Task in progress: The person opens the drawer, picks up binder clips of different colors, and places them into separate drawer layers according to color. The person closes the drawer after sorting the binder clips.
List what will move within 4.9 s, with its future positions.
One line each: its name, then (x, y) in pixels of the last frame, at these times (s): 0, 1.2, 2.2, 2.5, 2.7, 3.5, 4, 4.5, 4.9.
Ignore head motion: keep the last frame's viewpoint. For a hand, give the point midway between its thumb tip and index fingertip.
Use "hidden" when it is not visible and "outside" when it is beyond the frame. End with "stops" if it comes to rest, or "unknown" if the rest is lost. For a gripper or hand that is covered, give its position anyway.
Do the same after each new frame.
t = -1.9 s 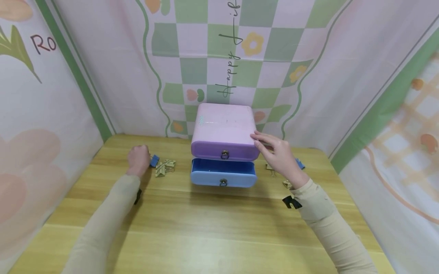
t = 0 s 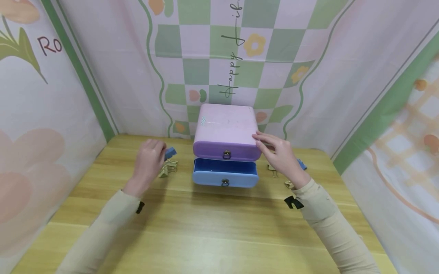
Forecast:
blue binder clip: (170, 153) (201, 160) (209, 167) stops
left hand: (176, 148) (203, 160) (213, 164) (215, 168) (217, 170) (217, 169) (215, 162) (214, 151) (213, 139)

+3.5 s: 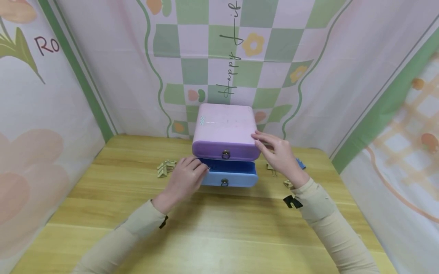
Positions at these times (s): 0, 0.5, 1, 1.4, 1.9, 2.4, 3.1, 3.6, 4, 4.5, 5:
left hand: (216, 169) (214, 162) (213, 151) (212, 138) stops
right hand: (263, 139) (263, 139) (263, 139) (264, 139) (270, 138) (278, 144) (290, 152) (298, 156) (301, 158) (300, 157) (297, 159)

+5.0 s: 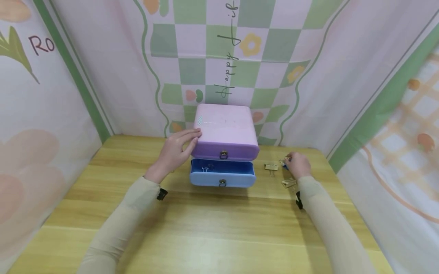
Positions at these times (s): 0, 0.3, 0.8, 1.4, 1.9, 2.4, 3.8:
blue binder clip: (285, 166) (285, 166) (286, 164) (287, 161) (282, 157) (277, 155) (256, 163)
right hand: (295, 159) (294, 160) (296, 159) (300, 156) (295, 151) (291, 149) (269, 155)

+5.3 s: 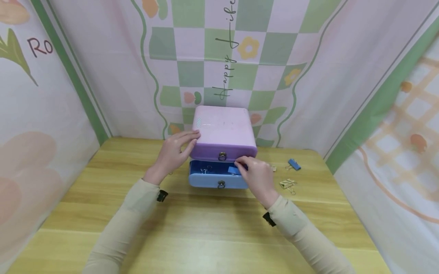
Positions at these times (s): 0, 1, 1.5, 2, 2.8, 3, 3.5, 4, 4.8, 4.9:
right hand: (245, 162) (257, 162) (281, 153) (290, 151) (300, 156) (301, 158) (301, 161) (303, 161) (302, 157) (301, 155)

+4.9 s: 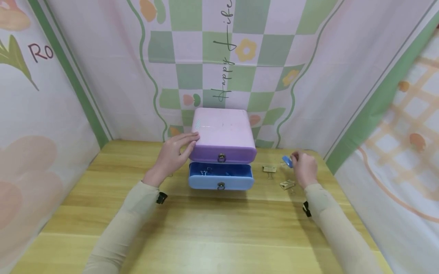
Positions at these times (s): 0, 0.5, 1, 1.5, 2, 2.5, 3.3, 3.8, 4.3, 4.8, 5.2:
blue binder clip: (287, 161) (282, 158) (278, 156) (269, 156) (263, 158) (249, 161) (232, 166) (231, 168) stops
right hand: (301, 156) (296, 152) (291, 150) (284, 150) (277, 151) (261, 155) (242, 159) (240, 162) stops

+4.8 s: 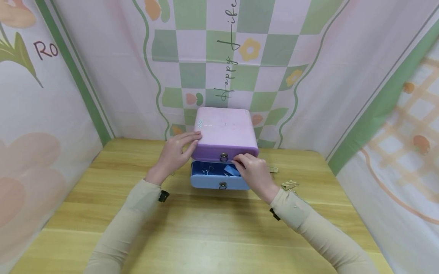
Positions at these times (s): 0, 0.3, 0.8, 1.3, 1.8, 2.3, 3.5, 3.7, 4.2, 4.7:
right hand: (242, 162) (243, 162) (246, 162) (253, 160) (257, 165) (250, 178) (234, 189) (233, 189) stops

